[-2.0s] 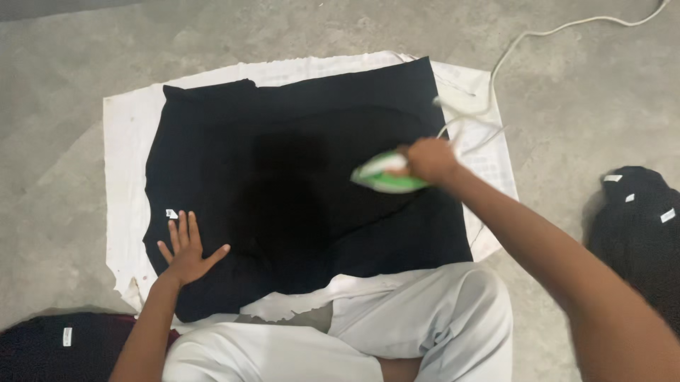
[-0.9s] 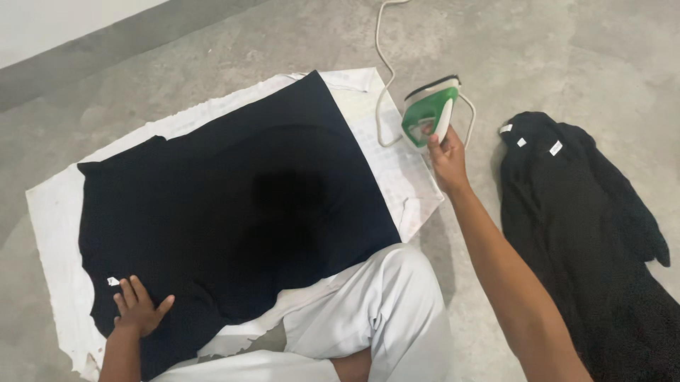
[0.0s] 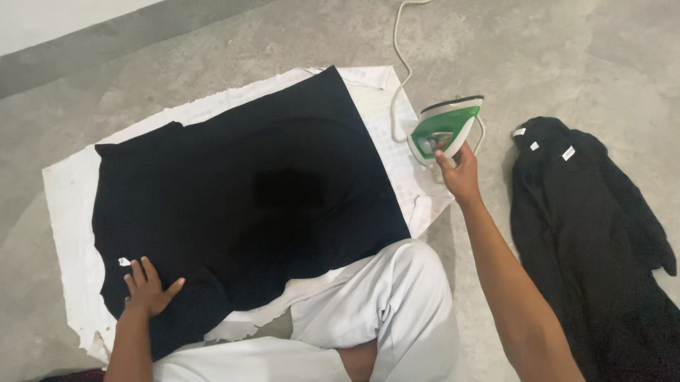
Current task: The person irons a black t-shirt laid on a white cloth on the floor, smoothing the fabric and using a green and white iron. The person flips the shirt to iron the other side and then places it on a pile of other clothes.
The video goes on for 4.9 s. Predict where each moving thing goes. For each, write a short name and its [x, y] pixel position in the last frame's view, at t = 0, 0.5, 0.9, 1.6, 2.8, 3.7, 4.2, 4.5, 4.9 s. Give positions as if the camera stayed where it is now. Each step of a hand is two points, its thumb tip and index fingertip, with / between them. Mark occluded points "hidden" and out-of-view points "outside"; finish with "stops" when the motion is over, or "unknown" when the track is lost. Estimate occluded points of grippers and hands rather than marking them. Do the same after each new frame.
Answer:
black t-shirt: [246, 212] [246, 212] [246, 212] [243, 202] [244, 210] [223, 204] [256, 238] [263, 235] [248, 231]
left hand: [184, 279]/[143, 260] [184, 279]/[143, 258] [185, 277]/[153, 254] [174, 287]/[173, 279] [128, 188]/[69, 168] [83, 302]/[94, 299] [157, 242]/[128, 222] [145, 204]/[140, 213] [134, 230]/[100, 227]
right hand: [436, 149]/[438, 145] [439, 156]/[443, 149] [442, 161]/[466, 144] [339, 259]/[331, 244] [317, 130]/[335, 106] [357, 176]/[356, 177] [347, 155]/[359, 149] [335, 157]/[346, 145] [352, 172]/[376, 184]

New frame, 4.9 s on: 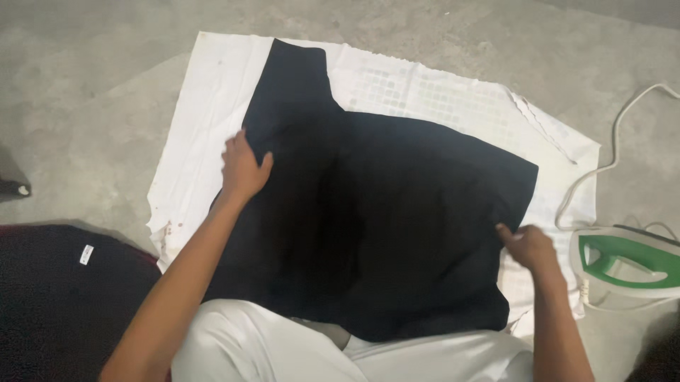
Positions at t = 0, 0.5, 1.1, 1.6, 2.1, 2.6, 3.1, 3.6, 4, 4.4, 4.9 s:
green and white iron: [629, 261] [629, 261] [629, 261] [629, 261] [629, 261] [629, 261] [629, 261] [629, 261] [629, 261] [629, 261] [638, 228]
black t-shirt: [363, 218] [361, 217] [354, 234] [370, 225] [365, 235] [366, 233] [367, 232] [351, 231] stops
left hand: [270, 153]/[241, 130] [229, 172]/[232, 175] [251, 156]/[234, 133] [288, 129]/[284, 108] [302, 155]/[298, 142] [309, 120]/[315, 88] [317, 86]/[320, 80] [321, 111]/[311, 82] [310, 129]/[296, 101] [327, 195]/[318, 163] [253, 223]/[247, 191]
right hand: [496, 226]/[512, 252] [520, 237]/[526, 225] [517, 193]/[538, 177] [498, 184]/[519, 164] [469, 220]/[490, 199] [467, 218]/[487, 197] [468, 220]/[487, 198] [468, 221]/[488, 199] [471, 217]/[495, 193] [574, 271]/[568, 267] [625, 255]/[642, 259]

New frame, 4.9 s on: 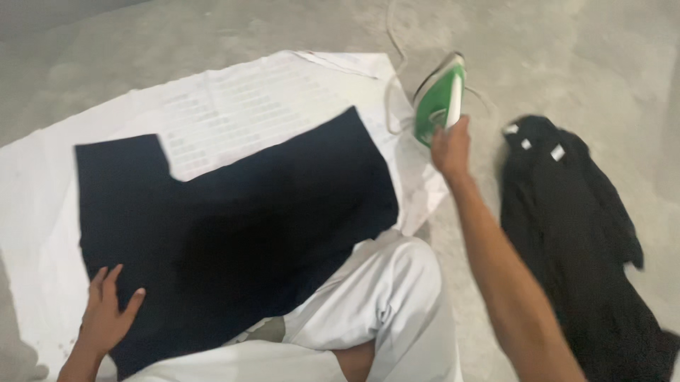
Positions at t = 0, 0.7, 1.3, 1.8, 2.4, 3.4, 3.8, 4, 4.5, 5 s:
green and white iron: [439, 103] [289, 172] [272, 202] [297, 166] [277, 203] [359, 155] [337, 148] [329, 145] [208, 206] [155, 241]
left hand: [139, 293]/[119, 268] [128, 266]/[105, 243] [195, 217]/[191, 191] [195, 214]/[185, 189] [155, 277]/[115, 248] [157, 276]/[116, 247] [156, 277]/[113, 247] [155, 277]/[111, 247] [113, 287]/[81, 272] [100, 321]/[83, 307]
right hand: [440, 128]/[452, 124] [260, 188]/[283, 166] [243, 224]/[266, 198] [262, 179]/[290, 159] [246, 226]/[269, 202] [341, 169]/[360, 148] [323, 151]/[334, 139] [301, 153]/[325, 137] [157, 217]/[197, 199] [99, 264]/[141, 236]

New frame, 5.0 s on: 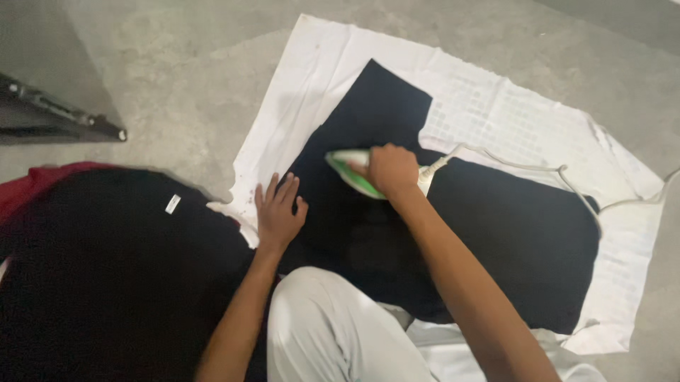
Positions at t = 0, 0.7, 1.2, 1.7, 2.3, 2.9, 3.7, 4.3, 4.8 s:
green and white iron: [374, 174] [355, 166] [353, 174] [383, 196] [389, 139] [398, 104] [401, 110] [408, 130] [405, 113]
left hand: [299, 198]/[298, 179] [294, 202]/[287, 188] [279, 202]/[282, 183] [287, 196]/[289, 179] [298, 199]/[296, 183] stops
right hand: [348, 164]/[379, 166] [327, 154]/[356, 158] [326, 166]/[358, 164] [359, 199]/[389, 191] [366, 138]/[392, 132] [371, 99]/[401, 94] [380, 108]/[405, 100] [396, 142]/[415, 126] [383, 111]/[414, 105]

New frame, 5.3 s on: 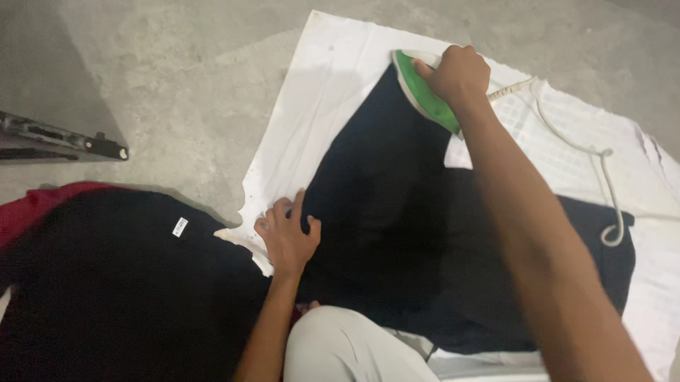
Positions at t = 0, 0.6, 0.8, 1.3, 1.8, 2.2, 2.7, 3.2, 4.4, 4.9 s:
green and white iron: [436, 92] [485, 211] [448, 193] [418, 185] [508, 224] [584, 255] [578, 257] [560, 253] [368, 204] [587, 271]
black t-shirt: [446, 239] [446, 239] [446, 239] [446, 235] [443, 230] [453, 245] [452, 249] [444, 239] [444, 229] [422, 220]
left hand: [307, 215]/[302, 192] [320, 182]/[313, 178] [339, 144]/[325, 126] [332, 120]/[327, 117] [327, 110]/[319, 108] [352, 131]/[343, 113] [322, 189]/[312, 175] [316, 177]/[296, 159] [296, 169]/[288, 169] [291, 169]/[285, 168]
right hand: [413, 60]/[447, 79] [458, 195]/[489, 197] [420, 181]/[452, 178] [391, 175]/[422, 174] [491, 221]/[520, 223] [567, 238]/[589, 240] [572, 244]/[592, 233] [551, 244]/[569, 232] [344, 199]/[369, 189] [585, 250]/[603, 255]

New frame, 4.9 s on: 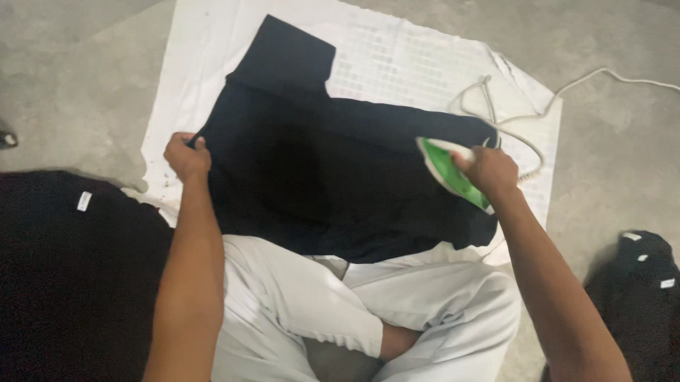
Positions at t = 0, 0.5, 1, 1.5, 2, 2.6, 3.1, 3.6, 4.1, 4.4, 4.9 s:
green and white iron: [460, 173] [469, 151] [567, 201] [563, 204] [522, 171] [373, 133] [346, 122] [427, 136] [449, 121] [417, 156] [476, 152]
left hand: [199, 140]/[192, 139] [215, 118]/[187, 107] [450, 121]/[450, 119] [474, 139]/[484, 130] [378, 113]/[386, 92] [255, 60]/[245, 41] [235, 140]/[231, 117] [223, 139]/[221, 118] stops
right hand: [451, 154]/[472, 158] [458, 135]/[480, 141] [575, 180]/[587, 216] [574, 189]/[584, 218] [526, 157]/[545, 172] [356, 124]/[379, 124] [324, 116]/[355, 117] [414, 130]/[437, 130] [436, 111]/[459, 112] [424, 160]/[426, 153] [468, 150]/[487, 143]

